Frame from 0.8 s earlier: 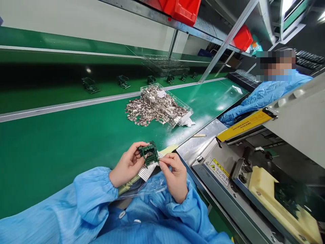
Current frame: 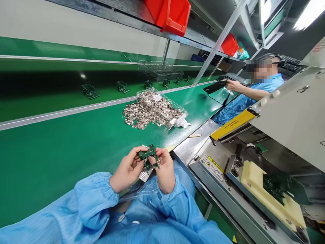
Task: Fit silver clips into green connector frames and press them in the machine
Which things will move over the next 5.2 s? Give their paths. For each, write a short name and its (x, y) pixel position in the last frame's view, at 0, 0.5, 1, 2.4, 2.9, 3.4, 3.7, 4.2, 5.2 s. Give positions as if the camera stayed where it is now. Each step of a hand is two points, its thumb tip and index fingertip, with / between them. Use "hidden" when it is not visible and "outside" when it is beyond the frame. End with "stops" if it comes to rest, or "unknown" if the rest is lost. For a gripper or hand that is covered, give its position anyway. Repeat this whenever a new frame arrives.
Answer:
green connector frame: (149, 157) (206, 190) outside (277, 188) stops
green connector frame: (278, 186) (278, 186) (285, 189) (194, 172) (76, 113) (66, 95) (80, 93) stops
green connector frame: hidden hidden hidden outside outside outside outside outside (80, 147)
right hand: (150, 157)/(156, 155) (223, 223)/(215, 175) outside unknown

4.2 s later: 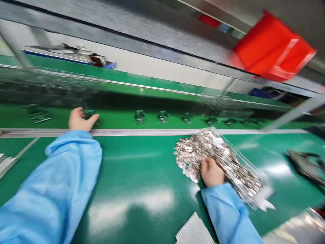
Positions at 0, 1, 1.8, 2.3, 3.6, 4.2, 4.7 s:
green connector frame: (90, 117) (133, 184) outside outside (217, 238) (210, 234) (205, 234)
left hand: (98, 116)/(82, 110) (142, 213)/(135, 185) outside outside outside/(224, 239) outside/(216, 230) outside/(211, 230)
right hand: (203, 160)/(204, 163) outside outside outside outside outside outside

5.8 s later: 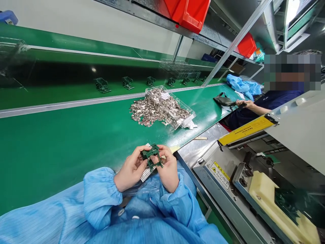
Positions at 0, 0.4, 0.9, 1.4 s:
green connector frame: (292, 202) (292, 202) (292, 202) (301, 202)
green connector frame: (152, 157) (151, 158) (273, 230) outside
left hand: (148, 160)/(150, 150) (150, 160)/(151, 149) (210, 185)/(215, 164) outside/(309, 181)
right hand: (151, 156)/(155, 160) (163, 166)/(165, 151) outside/(284, 213) outside

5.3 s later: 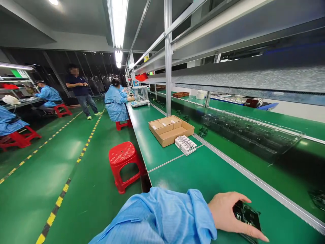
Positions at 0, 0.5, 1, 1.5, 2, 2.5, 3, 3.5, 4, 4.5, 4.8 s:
green connector frame: (247, 217) (252, 232) outside outside outside outside hidden hidden hidden hidden hidden
left hand: outside/(252, 202) outside/(253, 207) outside outside outside outside unknown

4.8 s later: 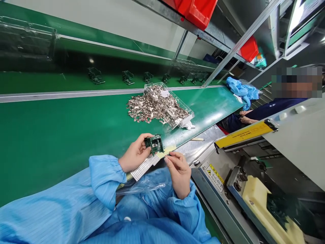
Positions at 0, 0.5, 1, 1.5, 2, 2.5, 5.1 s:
green connector frame: (284, 210) (284, 210) (284, 210) (284, 210) (294, 214) (191, 190) (82, 77)
green connector frame: (154, 144) (157, 147) (157, 149) (197, 199) outside (291, 216) hidden
left hand: (153, 149)/(153, 137) (152, 150)/(155, 140) (154, 152)/(156, 142) (175, 184)/(188, 161) (311, 239)/(303, 200) (202, 199)/(196, 173) outside
right hand: (167, 160)/(165, 157) (156, 149)/(155, 150) (159, 150)/(161, 152) outside/(218, 187) outside (299, 226)/(302, 211) (151, 114)/(156, 115)

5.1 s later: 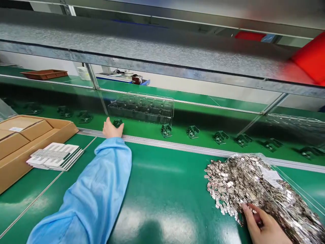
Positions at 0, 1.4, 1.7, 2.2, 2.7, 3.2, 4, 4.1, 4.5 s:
green connector frame: (117, 124) (150, 180) (167, 220) outside outside outside outside outside outside
left hand: (124, 123)/(112, 118) (153, 196)/(150, 171) outside/(164, 205) outside/(182, 240) outside outside outside outside outside
right hand: (242, 207)/(247, 208) (253, 237)/(247, 227) outside outside outside outside outside outside unknown

